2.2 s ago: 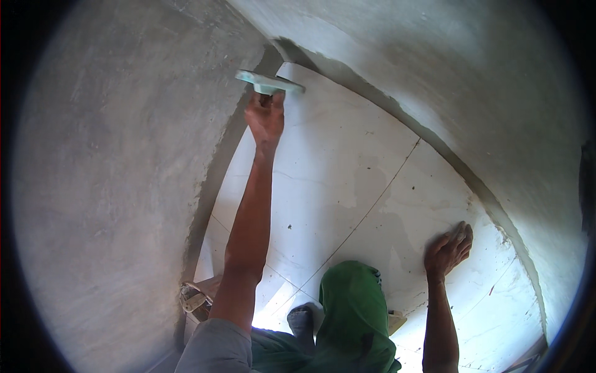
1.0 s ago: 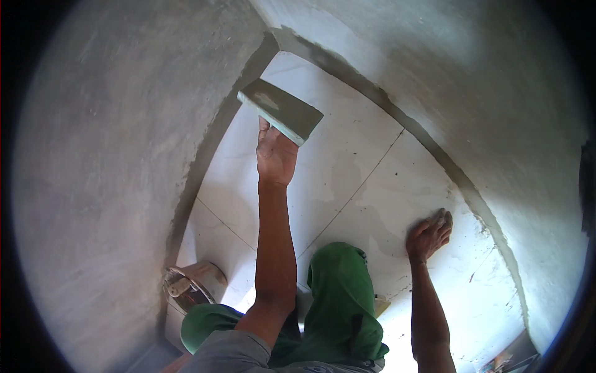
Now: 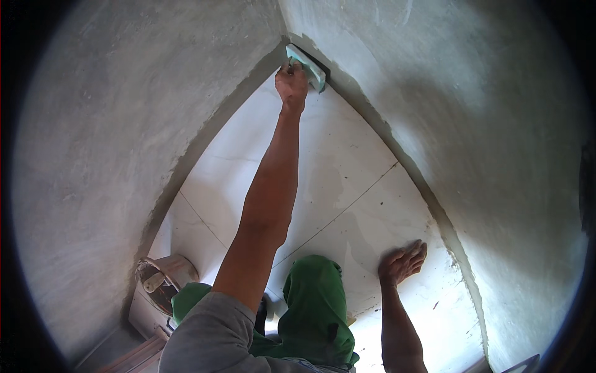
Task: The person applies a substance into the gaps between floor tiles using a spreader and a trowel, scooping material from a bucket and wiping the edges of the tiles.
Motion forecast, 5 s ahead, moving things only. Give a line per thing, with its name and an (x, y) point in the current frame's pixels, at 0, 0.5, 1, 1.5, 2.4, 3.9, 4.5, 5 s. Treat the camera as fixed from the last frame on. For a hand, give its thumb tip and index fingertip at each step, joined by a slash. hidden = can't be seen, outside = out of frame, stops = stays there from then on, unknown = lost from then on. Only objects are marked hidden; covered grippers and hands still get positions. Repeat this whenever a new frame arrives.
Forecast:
teal plastic float: (306, 67) (322, 90) (351, 119) (371, 132) (349, 103) (344, 102) (343, 99) (304, 66)
left hand: (295, 62)/(297, 63) (309, 83)/(314, 85) (339, 115)/(340, 114) (355, 128)/(350, 120) (348, 107)/(340, 96) (341, 110)/(333, 101) (337, 103)/(332, 97) (293, 64)/(297, 69)

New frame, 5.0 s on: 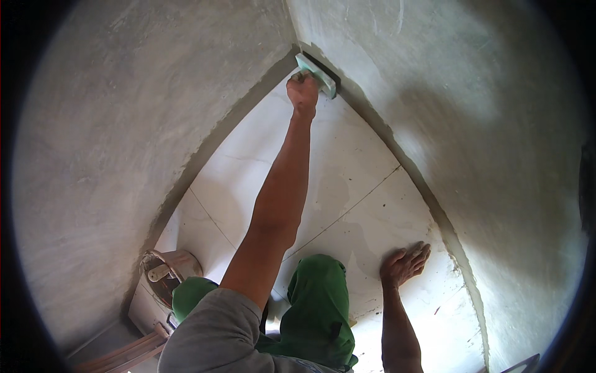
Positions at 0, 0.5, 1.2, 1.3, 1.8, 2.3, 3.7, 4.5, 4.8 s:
teal plastic float: (317, 75) (294, 65) (317, 73) (316, 70) (311, 80) (312, 40) (322, 95) (342, 109) (309, 81)
left hand: (307, 72)/(311, 77) (289, 64)/(290, 64) (307, 70)/(311, 72) (303, 67)/(306, 69) (300, 74)/(309, 77) (299, 44)/(305, 50) (320, 87)/(319, 73) (338, 109)/(335, 111) (303, 78)/(306, 83)

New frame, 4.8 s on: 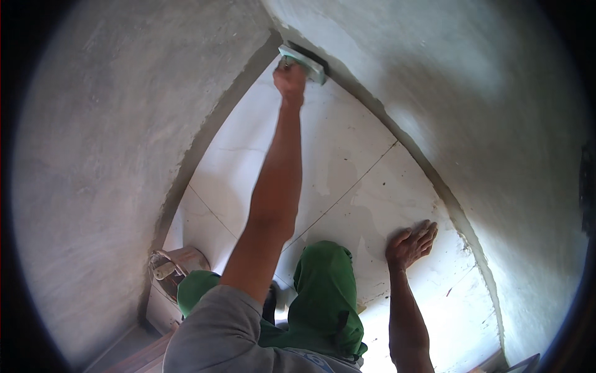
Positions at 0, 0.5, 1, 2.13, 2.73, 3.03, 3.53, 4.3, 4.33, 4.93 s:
teal plastic float: (303, 63) (366, 178) (186, 270) (225, 324) (237, 327) (223, 324) (227, 329) (233, 332) (234, 331) (235, 317)
mortar-coated flat scraper: hidden hidden hidden hidden hidden (255, 315) (247, 314) (234, 304) stops
wide wooden brush: hidden hidden hidden (243, 326) (241, 320) (215, 316) (214, 324) stops
left hand: (296, 62)/(300, 66) (359, 174)/(363, 162) (169, 267)/(172, 237) (232, 331)/(227, 325) (240, 332)/(238, 323) (219, 329)/(222, 320) (226, 334)/(223, 325) (233, 337)/(231, 330) (234, 336)/(233, 330) (245, 326)/(244, 319)
right hand: (411, 229)/(432, 220) (400, 222)/(422, 212) (389, 244)/(399, 236) (248, 225)/(246, 213) (258, 295)/(262, 290) (259, 313)/(255, 305) (253, 308)/(237, 304) (245, 304)/(231, 292) (245, 304)/(233, 292) (241, 305)/(245, 299)

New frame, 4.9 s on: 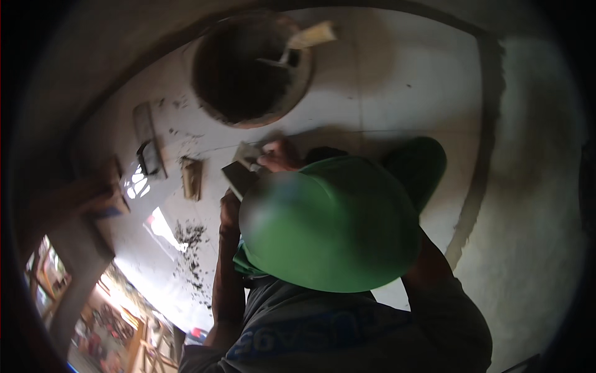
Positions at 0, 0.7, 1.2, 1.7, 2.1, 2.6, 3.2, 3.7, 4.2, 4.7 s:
teal plastic float: (239, 178) (183, 163) (396, 34) (418, 45) (417, 13) (403, 75) (373, 84) stops
mortar-coated flat scraper: (249, 155) (421, 129) (509, 121) (466, 73) (465, 116) (442, 109) (471, 56) (470, 45) (470, 42) (475, 43)
left hand: (251, 195)/(251, 185) (200, 175)/(199, 160) (290, 3)/(359, 9) (410, 27)/(435, 38) (392, 6)/(413, 7) (393, 52)/(398, 64) (365, 70)/(371, 79) (361, 65)/(365, 79) stops
right hand: (263, 162)/(270, 158) (425, 152)/(417, 148) (484, 153)/(491, 139) (455, 137)/(484, 124) (446, 143)/(457, 139) (443, 122)/(436, 124) (480, 62)/(477, 62) (480, 51)/(479, 51) (481, 47)/(479, 47) (484, 48)/(483, 49)

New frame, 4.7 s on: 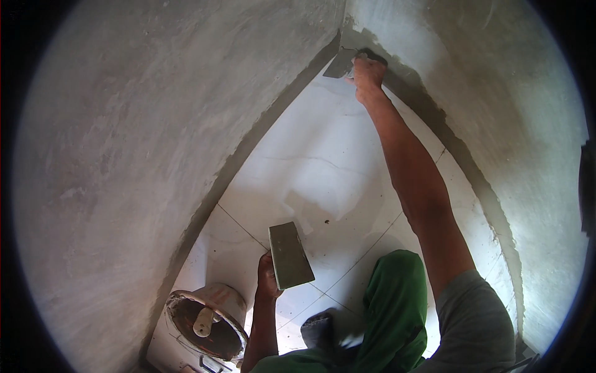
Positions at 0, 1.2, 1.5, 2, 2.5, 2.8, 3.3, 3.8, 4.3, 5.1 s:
teal plastic float: (292, 256) (291, 255) (282, 250) (304, 230) (313, 242) stops
mortar-coated flat scraper: (341, 64) (339, 56) (346, 97) (335, 221) (346, 84) (340, 62) (348, 51) (353, 45) (350, 48) (352, 42)
left hand: (272, 257)/(286, 249) (275, 257)/(287, 248) (264, 254)/(279, 245) (282, 234)/(293, 223) (297, 244)/(312, 228) (302, 246)/(316, 226) (309, 245)/(317, 226) stops
right hand: (351, 57)/(353, 57) (352, 48)/(351, 48) (360, 101)/(359, 100) (357, 249)/(344, 240) (353, 97)/(350, 91) (344, 78)/(345, 75) (353, 58)/(358, 52) (354, 51)/(361, 46) (356, 56)/(360, 47) (354, 45)/(359, 39)

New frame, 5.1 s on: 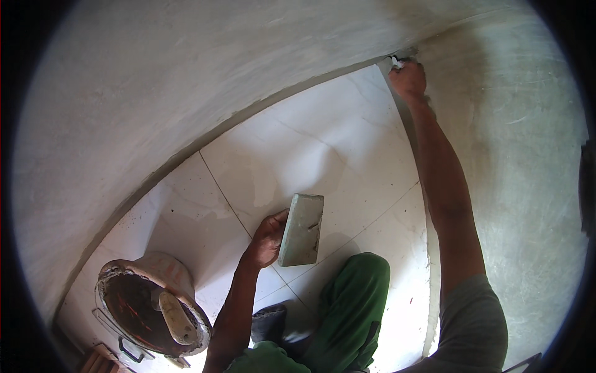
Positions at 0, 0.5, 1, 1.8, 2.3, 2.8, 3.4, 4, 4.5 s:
teal plastic float: (302, 230) (301, 229) (299, 230) (298, 230) (298, 230) (297, 230) (293, 223) (287, 199) (291, 233)
mortar-coated flat scraper: (393, 63) (400, 82) (372, 82) (367, 69) (371, 66) (379, 62) (386, 119) (372, 212) (371, 79)
left hand: (294, 228)/(305, 213) (295, 232)/(306, 212) (289, 237)/(300, 214) (287, 233)/(298, 212) (286, 232)/(297, 213) (286, 233)/(297, 213) (277, 218)/(291, 212) (263, 201)/(280, 194) (276, 228)/(292, 218)
right hand: (394, 67)/(399, 65) (412, 80)/(413, 81) (385, 83)/(386, 83) (384, 69)/(385, 69) (389, 64)/(390, 65) (395, 61)/(394, 61) (394, 141)/(393, 136) (375, 237)/(375, 226) (370, 95)/(373, 92)

